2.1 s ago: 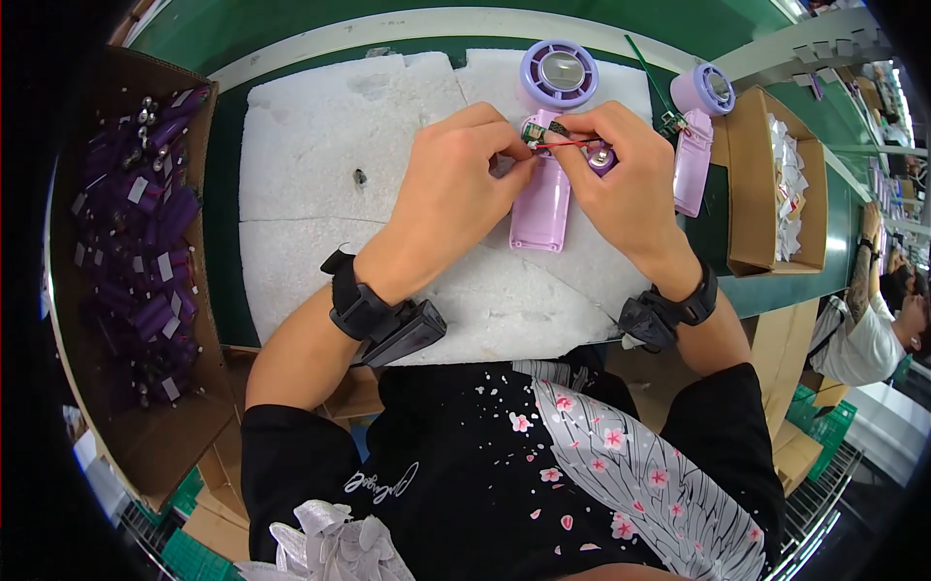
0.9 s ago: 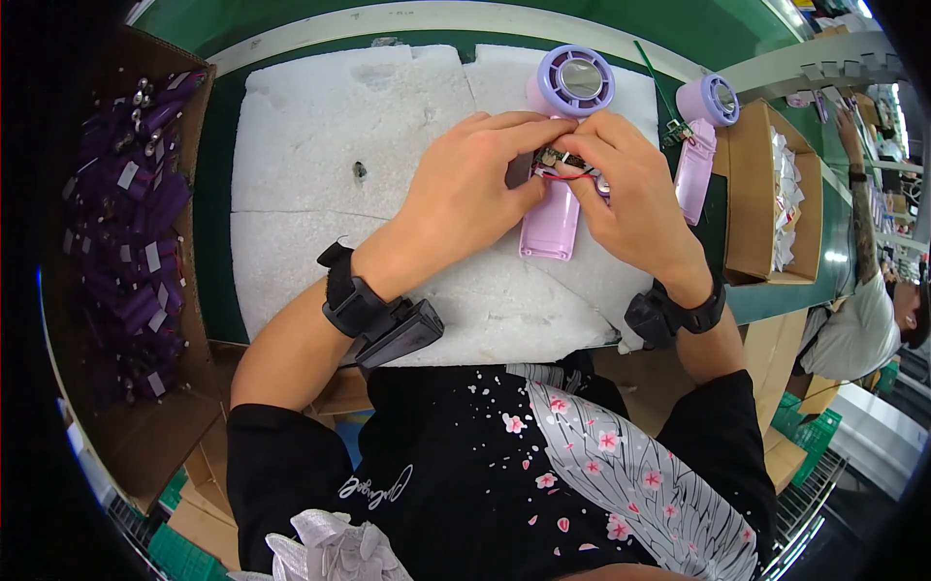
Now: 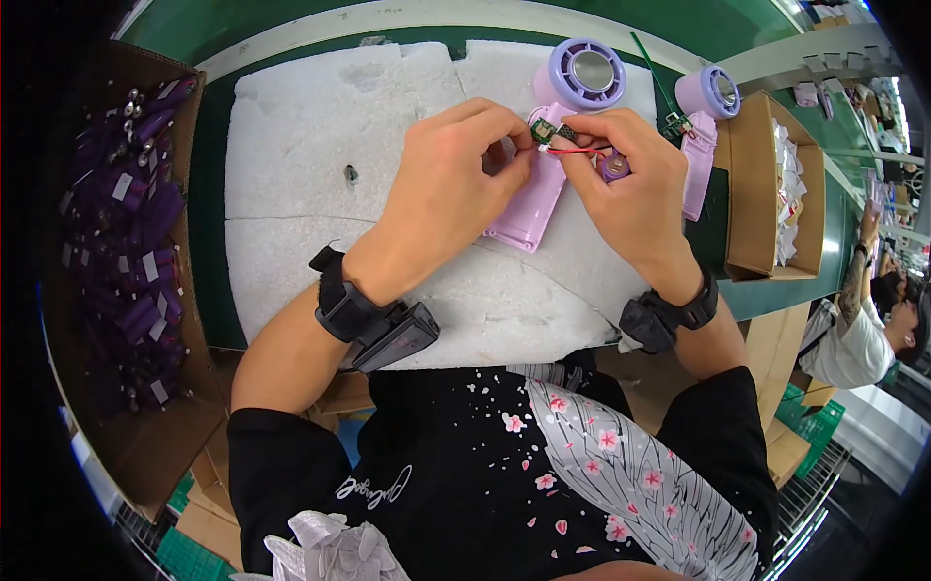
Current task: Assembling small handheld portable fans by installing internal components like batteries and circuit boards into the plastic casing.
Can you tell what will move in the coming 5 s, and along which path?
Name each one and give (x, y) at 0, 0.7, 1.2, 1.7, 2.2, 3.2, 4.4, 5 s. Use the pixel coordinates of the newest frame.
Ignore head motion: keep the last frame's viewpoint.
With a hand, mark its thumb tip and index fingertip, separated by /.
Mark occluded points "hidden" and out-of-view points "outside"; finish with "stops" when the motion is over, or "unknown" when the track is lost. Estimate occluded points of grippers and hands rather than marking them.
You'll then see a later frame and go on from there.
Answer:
pink fan casing with purple head: (545, 171) (546, 188) (550, 194) (553, 188) (551, 192) stops
small green circuit board: (554, 132) (550, 149) (552, 158) (556, 152) (553, 155) (556, 171) (557, 165) (559, 164)
purple battery with red and black wires: (614, 166) (605, 181) (604, 195) (620, 184) (617, 193) (606, 199) (605, 184) (607, 183)
left hand: (521, 154)/(517, 138) (520, 167)/(564, 117) (520, 171)/(564, 124) (523, 170)/(570, 120) (513, 165)/(568, 124) (525, 190)/(568, 130) (529, 188)/(575, 125) (528, 192)/(577, 127)
right hand: (564, 148)/(569, 123) (576, 159)/(563, 135) (569, 173)/(560, 150) (576, 166)/(572, 143) (574, 171)/(565, 144) (567, 187)/(551, 158) (558, 176)/(554, 148) (557, 178)/(554, 151)

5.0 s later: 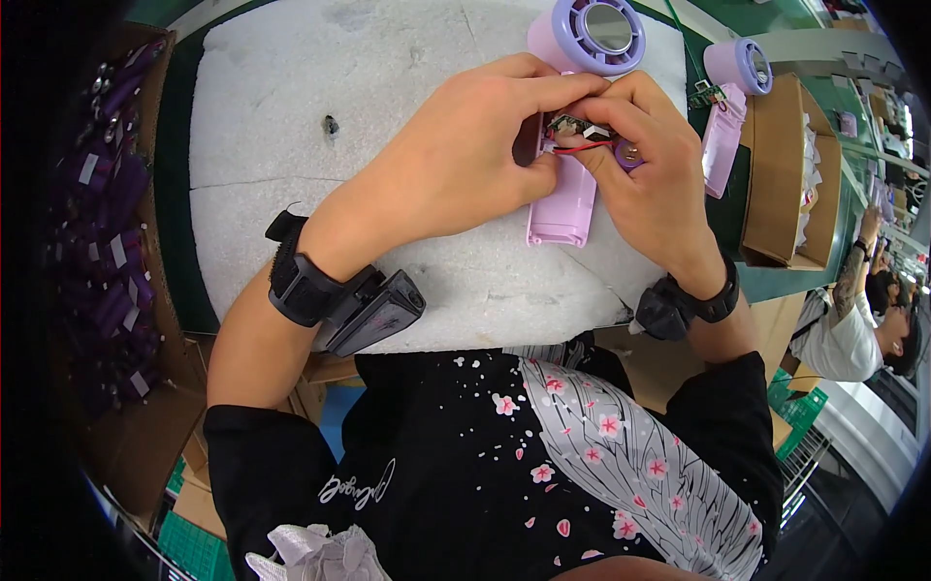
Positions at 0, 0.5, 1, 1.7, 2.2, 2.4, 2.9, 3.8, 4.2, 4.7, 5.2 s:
purple battery with red and black wires: (630, 153) (632, 152) (634, 153) (649, 156) (640, 165) (635, 167) (645, 164) (642, 174) (643, 172) (648, 164) (642, 153)
left hand: (540, 157)/(600, 88) (545, 160)/(596, 89) (543, 163)/(600, 91) (533, 158)/(593, 96) (521, 146)/(584, 95) (526, 119)/(583, 83) (518, 120)/(575, 87) (519, 128)/(576, 94) (522, 134)/(577, 100) (514, 131)/(569, 97) (525, 126)/(574, 97)
right hand: (572, 143)/(572, 112) (579, 148)/(570, 116) (583, 152)/(571, 118) (589, 141)/(588, 112) (587, 143)/(580, 119) (580, 142)/(578, 118) (583, 136)/(584, 109) (588, 143)/(591, 123) (588, 147)/(592, 122) (586, 139)/(595, 111) (590, 133)/(590, 109)

